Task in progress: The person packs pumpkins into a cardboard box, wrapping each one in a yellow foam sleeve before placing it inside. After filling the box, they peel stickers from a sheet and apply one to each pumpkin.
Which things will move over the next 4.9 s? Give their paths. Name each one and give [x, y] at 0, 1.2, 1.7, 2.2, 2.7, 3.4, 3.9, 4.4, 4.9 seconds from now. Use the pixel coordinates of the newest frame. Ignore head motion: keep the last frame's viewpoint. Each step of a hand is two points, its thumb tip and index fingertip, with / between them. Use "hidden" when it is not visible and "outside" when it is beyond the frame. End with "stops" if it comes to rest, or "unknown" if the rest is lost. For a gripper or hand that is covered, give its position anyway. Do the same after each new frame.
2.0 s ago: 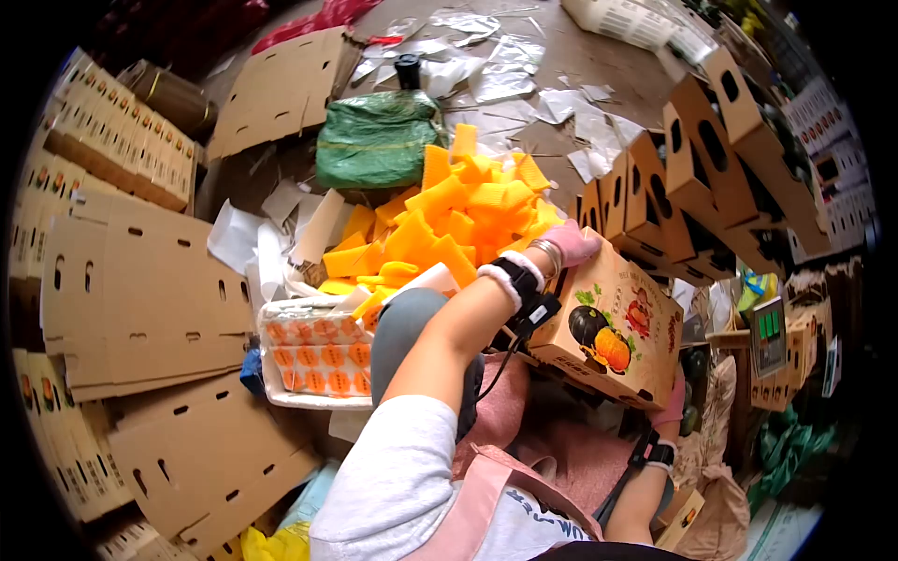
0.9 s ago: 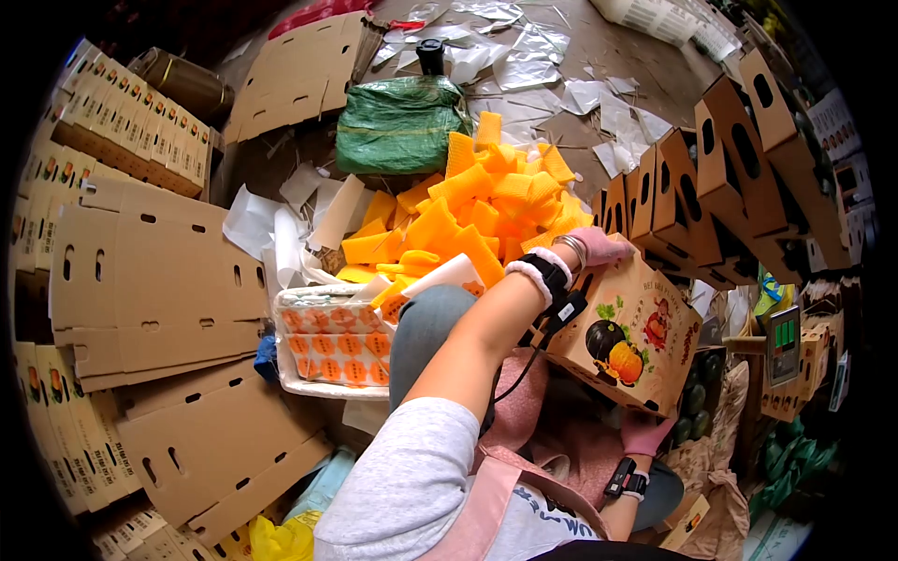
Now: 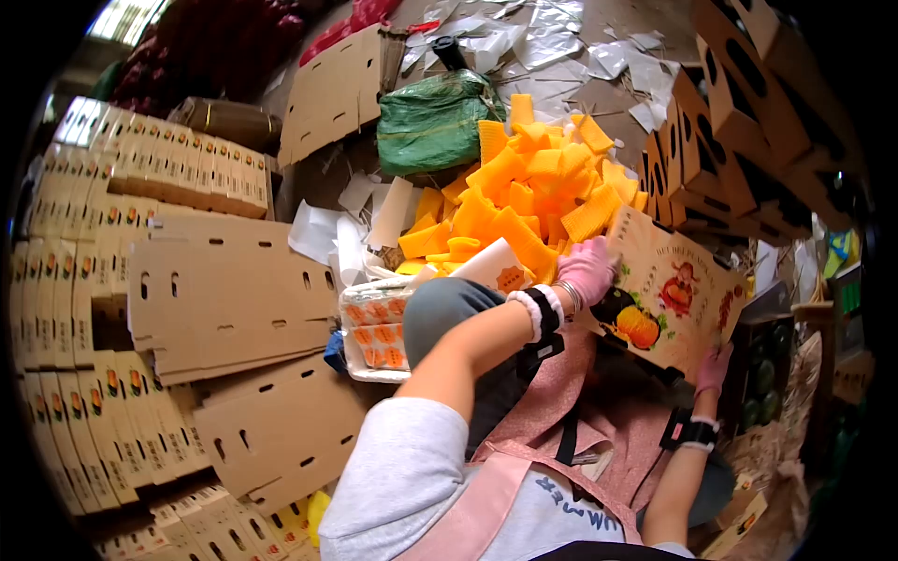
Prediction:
printed cardboard box lid: [668, 297] [291, 198] [352, 219] [366, 232] stops
open cardboard box: hidden hidden [762, 375] [762, 375] [761, 375] [740, 377] [774, 362] [670, 318] [654, 312]
ribbed green pumpkin: hidden hidden [763, 378] [763, 378] [763, 378] [743, 382] [786, 367] [680, 305] [663, 299]
olive green pumpkin: hidden hidden [768, 407] [768, 407] [768, 407] [758, 400] [803, 387] [718, 299] [705, 296]
green pumpkin: hidden hidden [749, 414] [749, 414] [749, 414] [736, 421] [776, 419] [708, 354] [694, 349]
small dark green pumpkin: hidden hidden [757, 352] [757, 352] [757, 352] [725, 364] [760, 360] [637, 325] [603, 314]
dark green pumpkin: hidden hidden [778, 340] [778, 340] [778, 340] [753, 339] [787, 324] [642, 269] [619, 261]
left hand: [618, 255]/[598, 240] [269, 271]/[277, 244] [327, 239]/[337, 236] [333, 210]/[342, 216] [713, 267]/[725, 247] unknown
right hand: [717, 336]/[724, 333] [713, 365]/[710, 345] [620, 334]/[623, 320] [716, 367]/[723, 364] [748, 388]/[734, 384] [725, 399]/[723, 391] [752, 404]/[752, 393] [675, 359]/[674, 351] [652, 366]/[649, 380]

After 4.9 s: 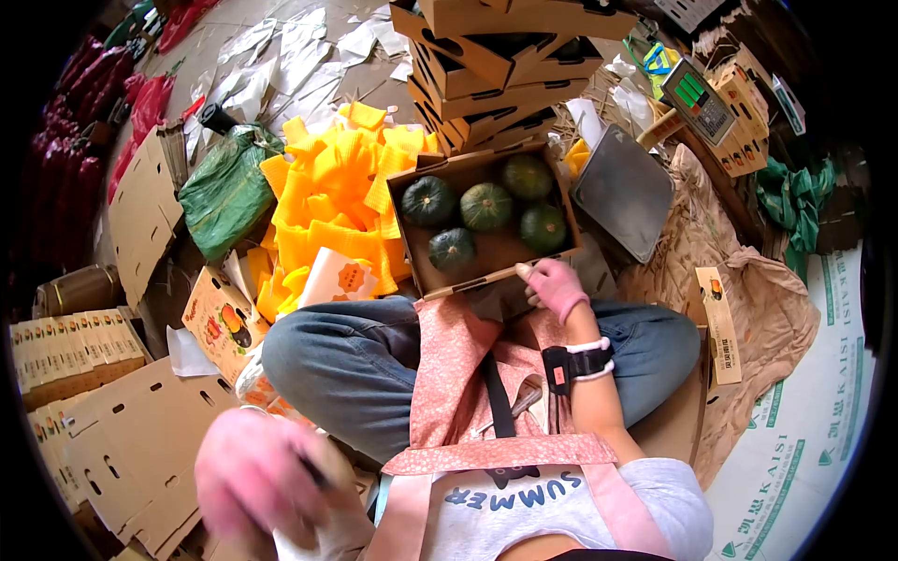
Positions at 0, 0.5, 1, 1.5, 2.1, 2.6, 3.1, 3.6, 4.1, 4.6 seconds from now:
white sheet with orange sticker: [338, 279] [338, 279] [324, 268] [308, 282] [261, 280] stops
yellow foam sleeve: hidden hidden hidden hidden [334, 218] [433, 347] [498, 369] [516, 382] [505, 300] [511, 227]
left hand: [252, 548]/[272, 551] [321, 308]/[303, 280] [304, 307]/[290, 289] [263, 276]/[263, 245] [345, 229]/[332, 220] [435, 384]/[411, 338] [468, 369]/[486, 360] [510, 385]/[507, 370] [489, 284]/[492, 295] [508, 192]/[503, 185]
right hand: [516, 267]/[526, 281] [481, 224]/[472, 187] [525, 248]/[533, 212] [504, 264]/[506, 238] [514, 279]/[517, 263] [452, 396]/[461, 362] [519, 373]/[516, 361] [509, 374]/[509, 363] [554, 267]/[532, 261] [537, 222]/[544, 211]

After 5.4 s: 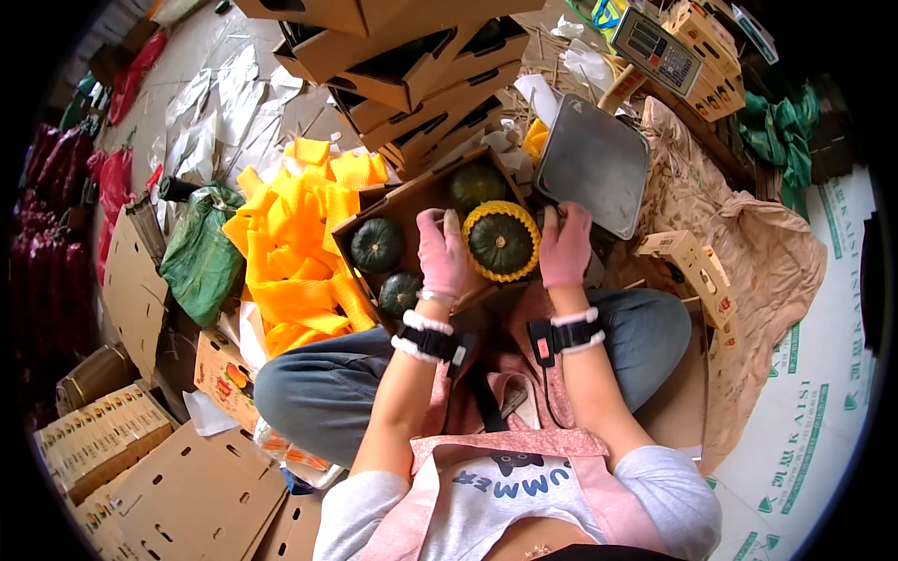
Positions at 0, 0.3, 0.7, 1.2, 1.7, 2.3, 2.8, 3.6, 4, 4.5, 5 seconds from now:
ribbed green pumpkin: [501, 241] [492, 240] [442, 248] [442, 248] [442, 248] [442, 248] [442, 248] [442, 248] [442, 248] hidden hidden
olive green pumpkin: [477, 188] [477, 188] [477, 188] [477, 188] [477, 188] [477, 188] [477, 188] [477, 188] [481, 197] [444, 260] [442, 250]
yellow foam sleeve: [501, 244] [492, 240] [443, 249] [443, 249] [443, 249] [443, 249] [443, 249] [443, 249] [443, 249] hidden hidden
yellow foam sleeve: hidden hidden hidden [324, 284] [365, 332] [453, 360] [469, 419] [500, 330] [487, 202] [445, 258] [441, 253]
left hand: [457, 213]/[445, 211] [481, 228]/[462, 212] [365, 216]/[354, 196] [339, 296]/[322, 276] [373, 323]/[359, 319] [458, 369]/[447, 349] [458, 405]/[467, 378] [476, 305]/[478, 289] [467, 170]/[462, 167] [417, 248]/[414, 243] [401, 230]/[391, 227]
right hand: [546, 211]/[554, 203] [523, 239]/[525, 222] [473, 268]/[470, 254] [468, 302]/[467, 293] [410, 387]/[423, 350] [465, 355]/[485, 327] [487, 391]/[469, 375] [562, 272]/[531, 268] [500, 187]/[500, 187] [464, 242]/[466, 230] [465, 205]/[481, 199]

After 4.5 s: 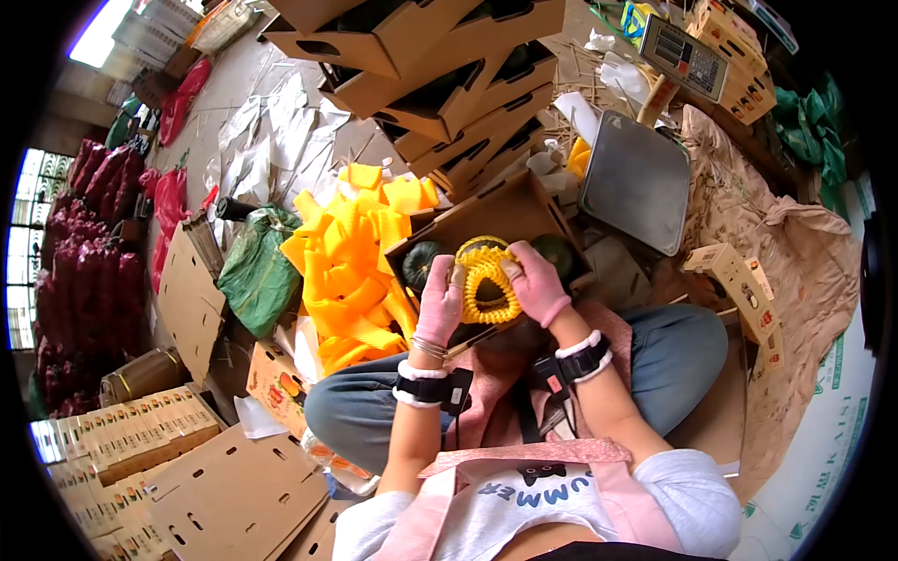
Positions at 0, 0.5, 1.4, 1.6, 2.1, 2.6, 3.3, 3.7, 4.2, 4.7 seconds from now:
olive green pumpkin: [488, 280] [487, 271] [489, 269] [493, 275] [523, 215] [519, 215] [518, 216] [523, 223] stops
yellow foam sleeve: [487, 279] [488, 272] [489, 268] [494, 273] [522, 213] [516, 217] [515, 217] [520, 223] [527, 220] [527, 220]
yellow foam sleeve: hidden hidden hidden hidden hidden hidden [347, 211] [490, 224] [424, 293] [496, 368]
left hand: [463, 269]/[460, 264] [448, 252]/[439, 249] [487, 299]/[458, 251] [493, 318]/[457, 256] [481, 292]/[486, 278] [431, 268]/[417, 261] [370, 235]/[360, 241] [480, 257]/[465, 241] [431, 314]/[410, 320] [489, 391]/[474, 380]
right hand: [506, 263]/[509, 252] [508, 228]/[523, 221] [523, 260]/[508, 236] [506, 284]/[527, 225] [517, 241]/[519, 186] [519, 245]/[508, 187] [518, 246]/[508, 192] [525, 253]/[515, 197] [482, 324]/[494, 288] [499, 375]/[504, 369]

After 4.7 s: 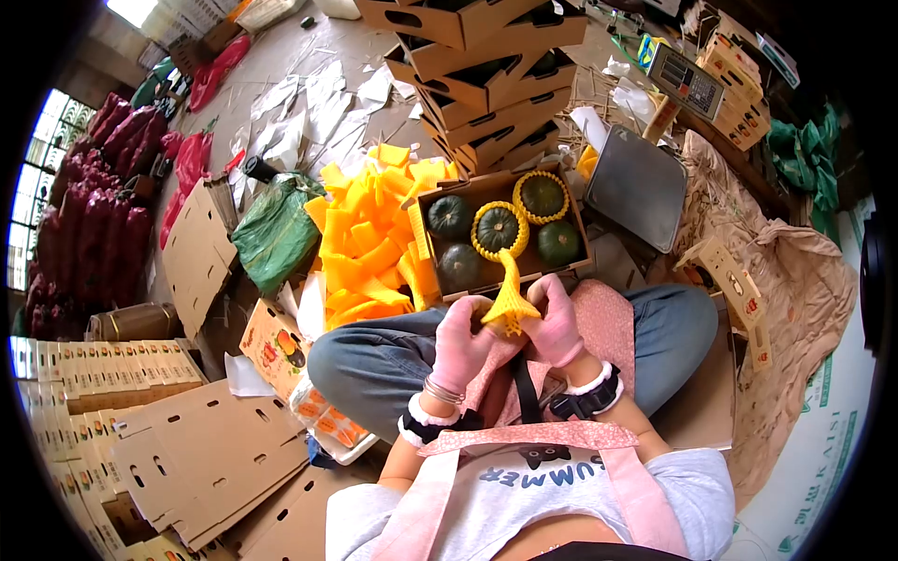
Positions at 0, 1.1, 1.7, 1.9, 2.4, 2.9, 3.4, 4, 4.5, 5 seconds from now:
green pumpkin: [558, 243] [558, 243] [559, 249] [560, 241] [501, 237] [507, 231] [506, 232] [562, 240] stops
yellow foam sleeve: [511, 299] [529, 362] [560, 250] [560, 239] [501, 233] [507, 227] [505, 231] [562, 244] stops
left hand: [502, 322]/[489, 312] [505, 312]/[525, 315] [558, 224]/[554, 221] [544, 214]/[540, 215] [474, 208]/[476, 212] [499, 233]/[500, 206] [494, 248]/[488, 213] [557, 264]/[534, 213] [552, 261]/[534, 208] [550, 257]/[535, 208]
right hand: [514, 305]/[518, 300] [557, 350]/[519, 354] [568, 229]/[563, 239] [570, 220]/[569, 220] [524, 206]/[526, 206] [518, 234]/[520, 213] [513, 232]/[518, 205] [598, 232]/[596, 218] [588, 253]/[596, 235] [590, 244]/[591, 233]

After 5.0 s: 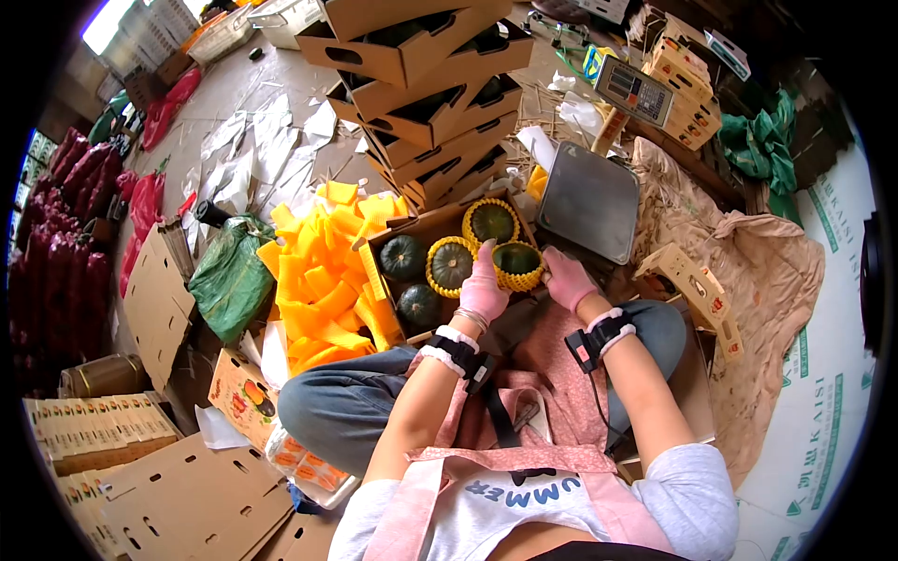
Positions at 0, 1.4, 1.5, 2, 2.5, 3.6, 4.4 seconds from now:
small dark green pumpkin: [420, 306] [408, 306] [409, 305] [501, 245] [493, 244] stops
yellow foam sleeve: hidden hidden hidden hidden [361, 294] [473, 354] [491, 365]
left hand: [507, 287]/[487, 240] [440, 313]/[421, 285] [440, 320]/[421, 284] [454, 264]/[423, 226] [378, 307]/[372, 298] [437, 361]/[453, 351] [449, 327]/[473, 324]
right hand: [546, 270]/[546, 259] [481, 254]/[476, 229] [481, 252]/[476, 229] [498, 244]/[509, 226] [481, 277]/[489, 280] [498, 351]/[484, 338] [524, 350]/[498, 347]

